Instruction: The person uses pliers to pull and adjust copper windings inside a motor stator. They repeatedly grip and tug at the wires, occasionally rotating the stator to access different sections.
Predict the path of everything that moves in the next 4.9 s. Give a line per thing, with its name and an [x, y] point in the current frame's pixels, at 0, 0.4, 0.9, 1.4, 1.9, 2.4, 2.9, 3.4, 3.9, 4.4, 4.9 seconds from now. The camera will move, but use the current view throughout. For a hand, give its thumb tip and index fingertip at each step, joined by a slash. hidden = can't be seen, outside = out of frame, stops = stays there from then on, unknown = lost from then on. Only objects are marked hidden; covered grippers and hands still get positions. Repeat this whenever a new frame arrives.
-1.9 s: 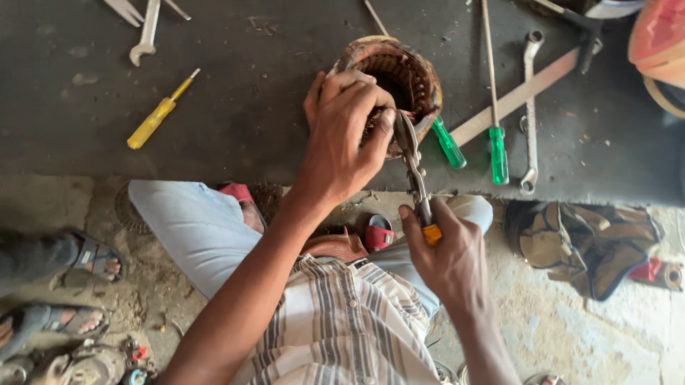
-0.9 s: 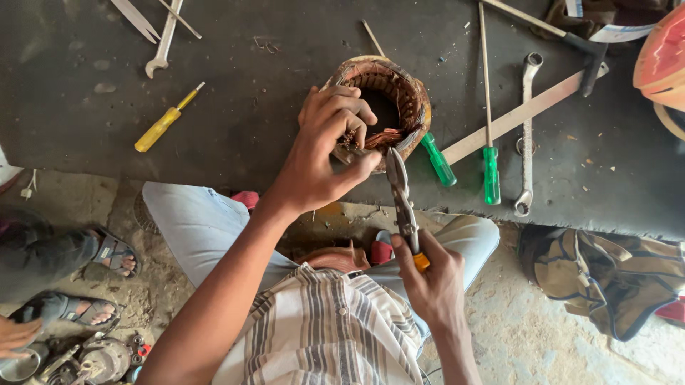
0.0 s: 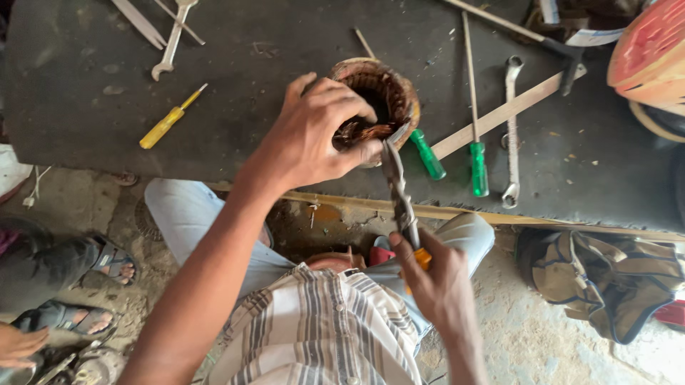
motor stator with copper windings: [369, 111] [366, 111] [366, 105] [357, 103] [361, 101] [366, 102] [366, 103] [366, 103] [357, 105] stops
orange-handled cutting pliers: [406, 218] [404, 207] [424, 192] [434, 158] [404, 198] [398, 198] [398, 198] [395, 203] stops
left hand: [377, 148]/[370, 120] [364, 133]/[360, 126] [364, 121]/[363, 119] [358, 129]/[356, 121] [360, 128]/[359, 116] [363, 130]/[362, 119] [363, 131]/[361, 121] [363, 131]/[360, 121] [360, 132]/[354, 127] stops
right hand: [396, 237]/[400, 243] [400, 222]/[410, 259] [417, 217]/[453, 259] [403, 153]/[485, 198] [392, 214]/[409, 222] [393, 211]/[403, 218] [393, 213]/[404, 224] [388, 214]/[396, 226] [384, 211]/[397, 222] [384, 214]/[393, 226] [381, 215]/[391, 226]

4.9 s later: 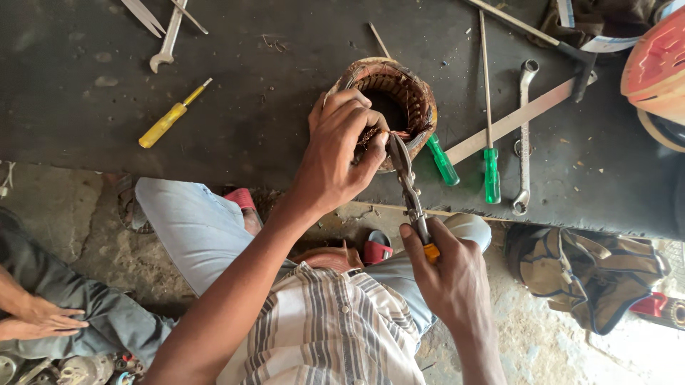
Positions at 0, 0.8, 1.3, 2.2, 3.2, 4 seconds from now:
orange-handled cutting pliers: [416, 214] [417, 212] [439, 237] [439, 255] [427, 219] [430, 211]
left hand: [385, 140]/[381, 132] [385, 144]/[380, 135] [382, 152]/[368, 146] [424, 115]/[422, 114] [382, 132]/[378, 129] [379, 115]/[377, 119]
right hand: [406, 228]/[413, 239] [407, 218]/[418, 230] [423, 247]/[428, 257] [427, 266]/[426, 272] [416, 237]/[421, 250] [418, 225]/[439, 261]

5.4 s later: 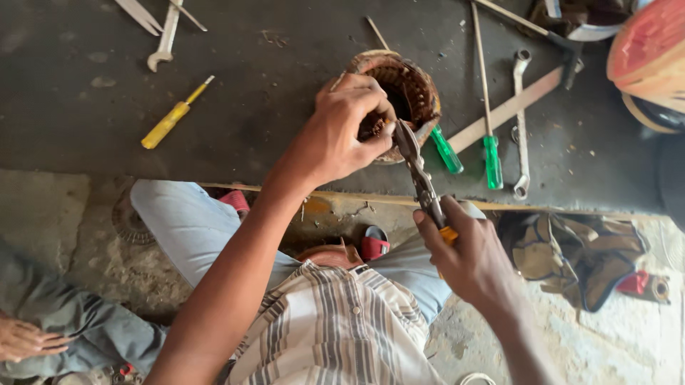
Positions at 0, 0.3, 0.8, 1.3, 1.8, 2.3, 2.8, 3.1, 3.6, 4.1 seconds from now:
orange-handled cutting pliers: [430, 202] [423, 198] [416, 200] [417, 219] [417, 224] [421, 220] [426, 216] [426, 219] [426, 214] [434, 199]
left hand: [389, 131]/[382, 121] [389, 131]/[384, 122] [385, 134]/[380, 126] [401, 136]/[381, 126] [422, 103]/[416, 100] [386, 145]/[375, 131] [403, 121]/[398, 113] [407, 110]/[407, 111] [398, 135]/[382, 122] [385, 115]/[381, 117]
right hand: [419, 214]/[431, 229] [415, 212]/[423, 226] [408, 214]/[409, 227] [409, 232]/[408, 242] [410, 237]/[407, 246] [416, 235]/[412, 245] [420, 234]/[416, 243] [420, 237]/[414, 246] [419, 233]/[415, 237] [430, 225]/[436, 232]

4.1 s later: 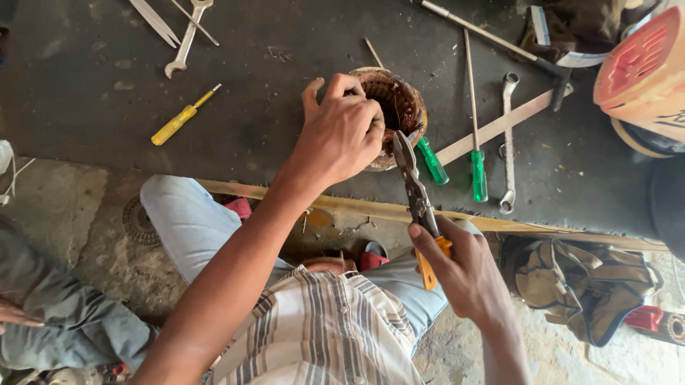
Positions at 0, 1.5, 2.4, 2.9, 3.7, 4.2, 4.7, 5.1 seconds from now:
motor stator with copper windings: [377, 118] [380, 114] [388, 114] [399, 117] [392, 124] [384, 116] [382, 109] [371, 106]
orange-handled cutting pliers: [422, 210] [418, 215] [408, 218] [424, 241] [433, 243] [468, 225] [471, 217] [482, 191]
left hand: [377, 128]/[375, 130] [378, 137]/[376, 132] [382, 138]/[381, 129] [389, 144]/[378, 137] [391, 105]/[375, 82] [394, 173]/[366, 76] [381, 168]/[374, 103] [376, 167]/[359, 134]
right hand: [415, 234]/[424, 244] [412, 240]/[413, 237] [396, 236]/[401, 239] [410, 255]/[410, 255] [420, 260]/[418, 262] [449, 250]/[444, 243] [448, 238]/[453, 236] [458, 213]/[460, 207]

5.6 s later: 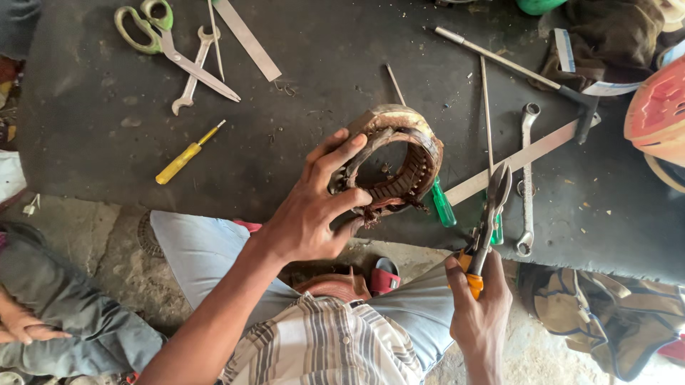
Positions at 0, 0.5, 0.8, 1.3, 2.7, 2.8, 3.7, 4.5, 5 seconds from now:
motor stator with copper windings: [386, 163] [391, 155] [402, 169] [410, 138] [385, 131] [383, 133] [382, 132] [387, 130] [381, 131]
orange-handled cutting pliers: [483, 237] [478, 241] [480, 246] [471, 251] [476, 208] [474, 202] [470, 173] stops
left hand: [361, 221]/[362, 201] [406, 138]/[385, 84] [394, 156]/[393, 116] [398, 153]/[425, 106] [359, 172]/[358, 126] [360, 173]/[357, 126] [356, 177]/[363, 129] [367, 180]/[369, 128] [365, 183]/[367, 130]
right hand: [452, 259]/[461, 262] [449, 263]/[463, 261] [447, 264]/[469, 251] [445, 271]/[473, 248] [443, 237]/[497, 205] [437, 228]/[495, 197] [411, 190]/[434, 159] [382, 176]/[390, 174] [369, 211]/[377, 186]

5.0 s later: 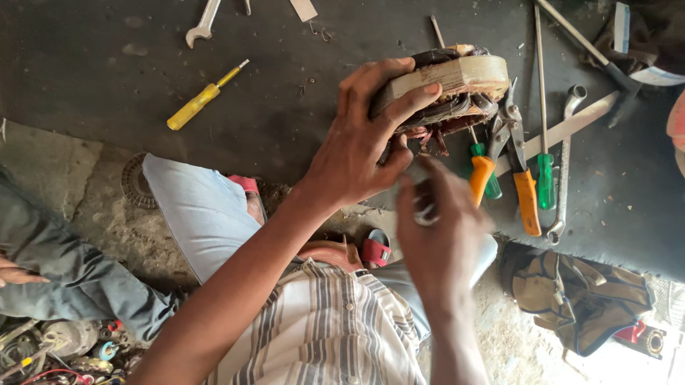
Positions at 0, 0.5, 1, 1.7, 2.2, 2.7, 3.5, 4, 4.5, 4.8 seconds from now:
motor stator with copper windings: [441, 92] [439, 89] [436, 88] [436, 78] [429, 66] [433, 78] [397, 68] [399, 98] stops
orange-handled cutting pliers: [506, 150] [506, 150] [506, 150] [506, 150] [506, 150] [506, 150] [540, 208] [439, 233] [424, 228] [421, 221]
left hand: [404, 148]/[434, 89] [397, 144]/[431, 84] [401, 149]/[422, 80] [396, 131]/[405, 58] [393, 114]/[376, 33] [395, 125]/[396, 37] [373, 79]/[347, 29] [373, 98]/[371, 60] [388, 129]/[385, 123] [391, 141]/[394, 112]
right hand: [410, 180]/[423, 154] [432, 139]/[443, 127] [463, 141]/[465, 132] [458, 174]/[474, 163] [506, 197]/[520, 187] [472, 182]/[544, 165] [576, 289]/[549, 209] [432, 302]/[427, 234] [412, 268]/[412, 238] [409, 256]/[413, 230]

